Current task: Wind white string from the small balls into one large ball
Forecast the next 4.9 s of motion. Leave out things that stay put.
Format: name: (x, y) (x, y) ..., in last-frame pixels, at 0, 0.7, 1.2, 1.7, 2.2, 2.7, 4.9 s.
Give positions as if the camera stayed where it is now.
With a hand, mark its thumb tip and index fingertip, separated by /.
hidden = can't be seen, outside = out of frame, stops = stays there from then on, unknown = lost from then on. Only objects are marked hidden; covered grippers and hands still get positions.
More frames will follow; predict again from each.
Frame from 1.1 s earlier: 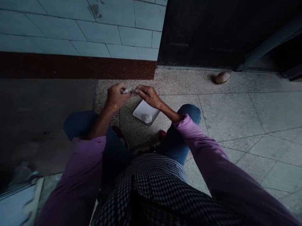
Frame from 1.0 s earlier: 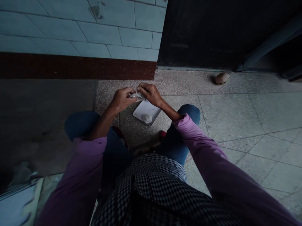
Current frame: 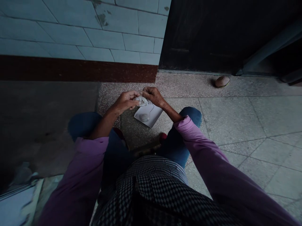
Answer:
large white string ball: (142, 101) (140, 101) (140, 98) (135, 95) (130, 92) (136, 100) hidden
small white string ball: (145, 117) (144, 109) (143, 110) (143, 110) (143, 111) (142, 111) (148, 114)
right hand: (134, 88)/(146, 96) (133, 88)/(144, 97) (134, 87)/(146, 96) (134, 98)/(141, 103) (129, 97)/(141, 104) (131, 96)/(141, 103) (134, 103)/(147, 106)

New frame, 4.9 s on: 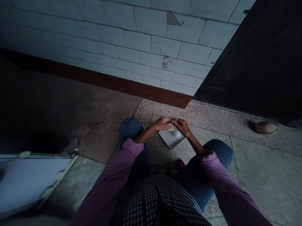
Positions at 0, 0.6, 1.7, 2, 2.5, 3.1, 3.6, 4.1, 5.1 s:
large white string ball: hidden (167, 126) (167, 123) (166, 113) (176, 112) (177, 114) (173, 111) (175, 113) (173, 111)
small white string ball: (177, 133) (173, 135) hidden hidden (192, 127) stops
right hand: (169, 121)/(177, 126) (166, 122)/(173, 128) (163, 123)/(170, 129) (166, 118)/(172, 124) (172, 117)/(174, 122) (175, 105)/(180, 116) (170, 116)/(174, 123) (174, 105)/(178, 116) (172, 108)/(177, 118)

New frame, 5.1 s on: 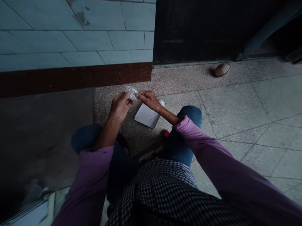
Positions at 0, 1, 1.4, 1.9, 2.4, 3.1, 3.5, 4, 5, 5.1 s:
large white string ball: (132, 94) (130, 94) (140, 105) (127, 94) (135, 98) (138, 99) (119, 91) (134, 97) (129, 94) (123, 93)
left hand: (133, 90)/(128, 94) (130, 91)/(124, 94) (140, 105)/(136, 102) (129, 92)/(122, 94) (133, 100)/(130, 96) (137, 103)/(135, 94) (123, 93)/(116, 89) (134, 100)/(129, 95) (130, 98)/(123, 94) (127, 96)/(118, 93)
right hand: (127, 91)/(141, 100) (128, 104)/(135, 109) (131, 87)/(142, 97) (121, 106)/(134, 112) (127, 89)/(138, 99) (132, 87)/(143, 94) (121, 107)/(131, 112) (129, 89)/(138, 98) (126, 99)/(137, 105) (125, 107)/(134, 111)

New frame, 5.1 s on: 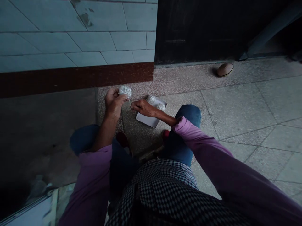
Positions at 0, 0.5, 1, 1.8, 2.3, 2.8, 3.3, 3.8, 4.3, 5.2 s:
large white string ball: (125, 92) (137, 103) (139, 101) (130, 98) (132, 95) (138, 102) (127, 95) (138, 103) (126, 96) (128, 93)
left hand: (129, 95)/(120, 93) (139, 107)/(137, 99) (141, 106)/(139, 99) (136, 99)/(128, 97) (135, 98)/(129, 95) (139, 105)/(134, 99) (130, 98)/(122, 93) (139, 107)/(136, 101) (133, 99)/(124, 94) (132, 95)/(122, 91)
right hand: (126, 106)/(135, 110) (132, 93)/(143, 98) (129, 88)/(142, 96) (127, 97)/(139, 102) (129, 95)/(138, 100) (130, 87)/(140, 96) (130, 104)/(136, 109) (133, 91)/(141, 99) (131, 103)/(136, 106) (129, 101)/(134, 107)

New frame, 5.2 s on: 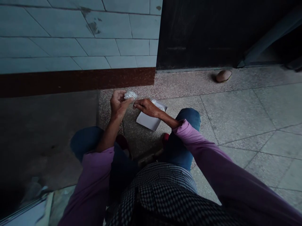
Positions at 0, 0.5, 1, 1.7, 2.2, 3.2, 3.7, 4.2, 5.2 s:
large white string ball: (130, 95) (140, 105) (128, 96) (129, 96) (141, 95) (132, 78) (146, 82) (140, 77) (138, 82)
small white string ball: (160, 108) (158, 112) hidden hidden (154, 111) (148, 106) stops
left hand: (134, 98)/(125, 94) (140, 107)/(137, 102) (134, 96)/(123, 95) (133, 98)/(123, 96) (145, 99)/(139, 93) (135, 78)/(126, 75) (148, 80)/(142, 80) (144, 78)/(138, 73) (141, 85)/(131, 78)
right hand: (131, 104)/(135, 109) (130, 93)/(145, 98) (127, 104)/(136, 109) (131, 101)/(137, 107) (137, 93)/(147, 98) (133, 88)/(138, 94) (142, 67)/(150, 77) (139, 93)/(148, 99) (140, 94)/(146, 99)

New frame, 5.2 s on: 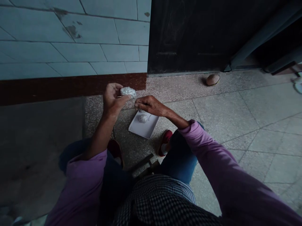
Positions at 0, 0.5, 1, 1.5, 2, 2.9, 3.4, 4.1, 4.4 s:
large white string ball: (128, 92) (134, 98) (127, 95) (131, 95) (128, 95) (122, 93) (131, 95) (126, 95) (128, 96)
small white string ball: (143, 118) (143, 119) (142, 128) (143, 131) (147, 133) (147, 134) (148, 123) (149, 128) (149, 128)
left hand: (132, 96)/(121, 89) (135, 103)/(129, 94) (134, 99)/(123, 93) (131, 97)/(124, 92) (133, 101)/(126, 93) (131, 95)/(114, 90) (132, 100)/(121, 93) (129, 96)/(127, 94) (133, 96)/(126, 97)
right hand: (131, 105)/(138, 111) (129, 87)/(143, 97) (123, 101)/(137, 107) (126, 93)/(140, 101) (125, 97)/(139, 103) (118, 107)/(134, 111) (123, 87)/(140, 96) (120, 98)/(135, 104) (120, 99)/(137, 105)

